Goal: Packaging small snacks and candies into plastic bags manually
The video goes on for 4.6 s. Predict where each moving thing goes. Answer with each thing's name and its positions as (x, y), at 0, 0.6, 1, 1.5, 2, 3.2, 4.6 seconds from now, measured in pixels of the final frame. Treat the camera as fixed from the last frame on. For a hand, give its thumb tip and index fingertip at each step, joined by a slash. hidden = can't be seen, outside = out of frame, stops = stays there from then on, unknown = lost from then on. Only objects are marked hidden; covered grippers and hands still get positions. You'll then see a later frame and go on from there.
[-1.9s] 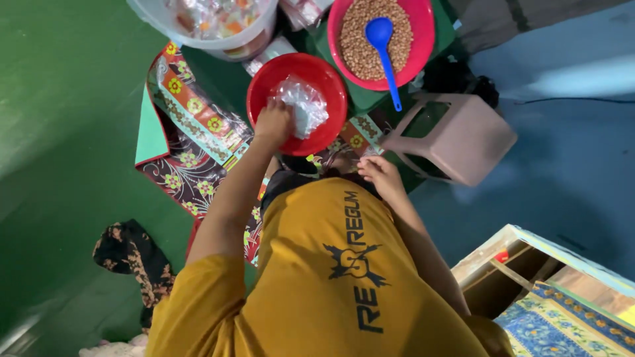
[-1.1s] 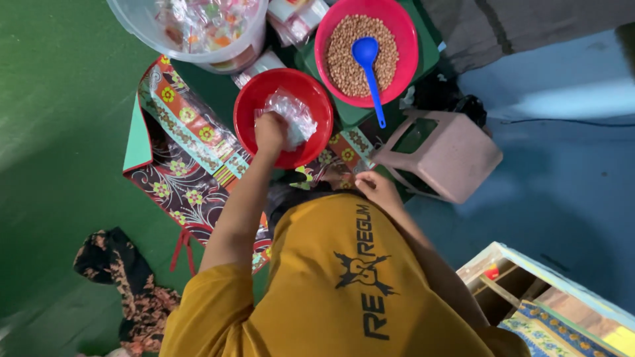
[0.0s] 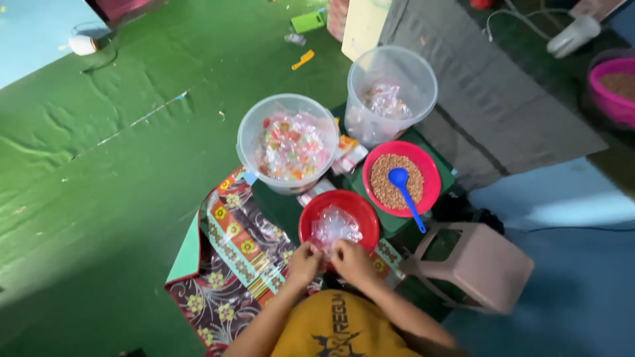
blue plastic spoon: (407, 195) (407, 195) (407, 195) (404, 179) (404, 186) (394, 203) (401, 193)
small clear zip bag: (326, 254) (366, 264) (351, 254) (339, 256) (334, 249) (337, 219) (363, 254)
left hand: (320, 252)/(319, 255) (356, 271)/(361, 267) (344, 253)/(347, 251) (336, 259)/(336, 258) (331, 246)/(328, 244) (340, 224)/(337, 222) (365, 260)/(364, 259)
right hand: (333, 252)/(334, 253) (377, 254)/(377, 256) (409, 231)/(423, 229) (415, 191)/(417, 182) (425, 200)/(422, 193) (411, 231)/(408, 220) (368, 255)/(368, 251)

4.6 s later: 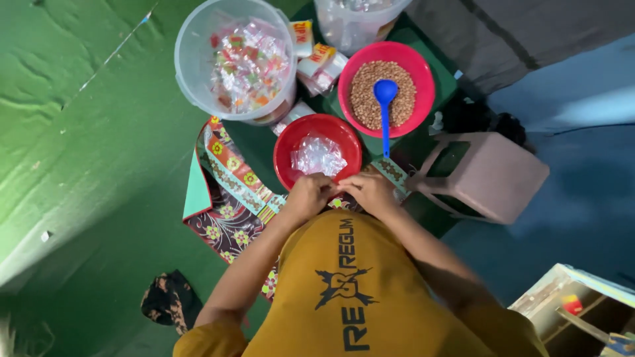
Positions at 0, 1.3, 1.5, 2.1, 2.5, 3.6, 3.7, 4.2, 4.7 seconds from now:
small clear zip bag: hidden hidden (314, 163) (315, 191) (327, 185) (326, 193) (326, 193) (329, 191) (312, 181)
left hand: (338, 192)/(338, 191) (315, 168)/(312, 163) (321, 162)/(314, 166) (316, 197)/(307, 187) (313, 183)/(311, 179) (333, 190)/(330, 187) (332, 192)/(330, 188) (323, 204)/(326, 193) (310, 185)/(308, 183)
right hand: (340, 187)/(340, 184) (375, 211)/(374, 203) (346, 197)/(351, 173) (322, 183)/(320, 181) (340, 176)/(343, 165) (331, 182)/(329, 182) (332, 181)/(329, 184) (335, 184)/(339, 184) (388, 145)/(402, 139)

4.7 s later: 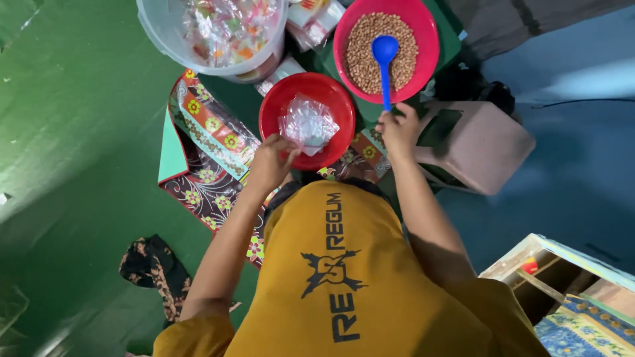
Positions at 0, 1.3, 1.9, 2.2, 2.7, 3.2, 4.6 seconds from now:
blue plastic spoon: (385, 71) (399, 80) (351, 109) (390, 85) (382, 69) stops
small clear zip bag: (303, 149) (326, 99) (319, 105) (312, 110) (317, 145) (317, 154) hidden
left hand: (301, 153)/(298, 150) (322, 99)/(322, 100) (319, 107)/(320, 104) (311, 114)/(310, 111) (311, 153)/(318, 136) (320, 154)/(320, 153) (305, 124)/(306, 114)
right hand: (384, 111)/(399, 105) (424, 101)/(422, 89) (372, 144)/(365, 134) (414, 110)/(412, 98) (321, 156)/(320, 146) (324, 151)/(321, 152) (358, 177)/(356, 172)

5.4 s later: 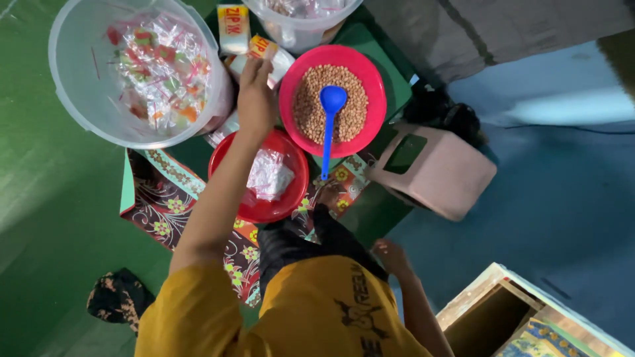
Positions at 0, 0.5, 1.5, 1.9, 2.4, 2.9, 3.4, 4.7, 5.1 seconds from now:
small clear zip bag: hidden hidden (264, 210) (288, 204) (268, 201) (239, 226) (250, 219) (270, 243) (255, 219)
right hand: (374, 245)/(374, 246) (375, 234)/(374, 229) (269, 216)/(267, 195) (296, 192)/(296, 187) (281, 208)/(301, 176) (246, 219)/(248, 213) (258, 212)/(255, 213) (272, 238)/(278, 234) (315, 170)/(345, 158)

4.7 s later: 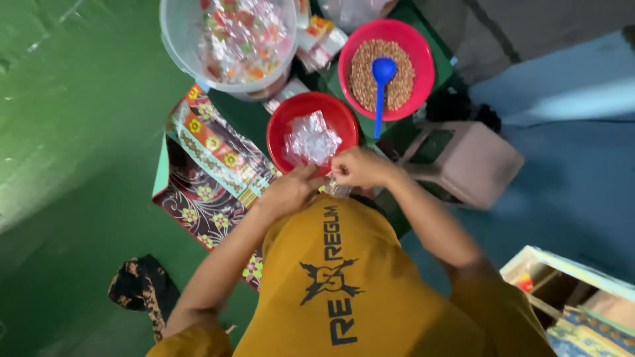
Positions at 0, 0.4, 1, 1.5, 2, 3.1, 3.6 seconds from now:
blue plastic spoon: (381, 91) (381, 91) (395, 72) (401, 94) (430, 90) (417, 89) (383, 107)
small clear zip bag: (333, 183) (318, 163) (316, 167) (323, 155) (355, 102) (370, 86) (340, 142)
left hand: (318, 193)/(323, 186) (313, 167)/(313, 162) (309, 174)/(311, 168) (317, 161)/(321, 156) (350, 109)/(351, 107) (366, 86)/(363, 84) (338, 145)/(343, 137)
right hand: (336, 177)/(343, 173) (369, 128)/(395, 122) (406, 81)/(403, 72) (420, 109)/(415, 100) (447, 112)/(445, 101) (420, 116)/(421, 102) (368, 149)/(368, 124)

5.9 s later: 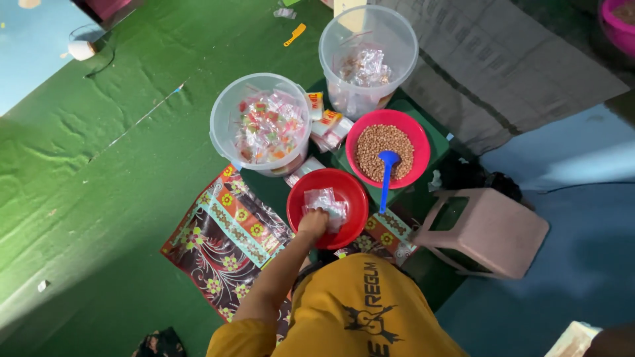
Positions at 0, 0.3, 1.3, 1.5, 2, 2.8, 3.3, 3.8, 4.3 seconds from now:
small clear zip bag: hidden hidden (322, 214) (329, 213) (350, 222) (327, 232) (320, 236) (338, 235) (325, 221)
left hand: (323, 219)/(324, 218) (320, 216)/(319, 218) (310, 221)/(313, 217) (310, 215)/(308, 208) (351, 219)/(348, 219) (323, 228)/(322, 225) (323, 238)/(322, 235) (331, 250)/(337, 238) (322, 227)/(322, 224)

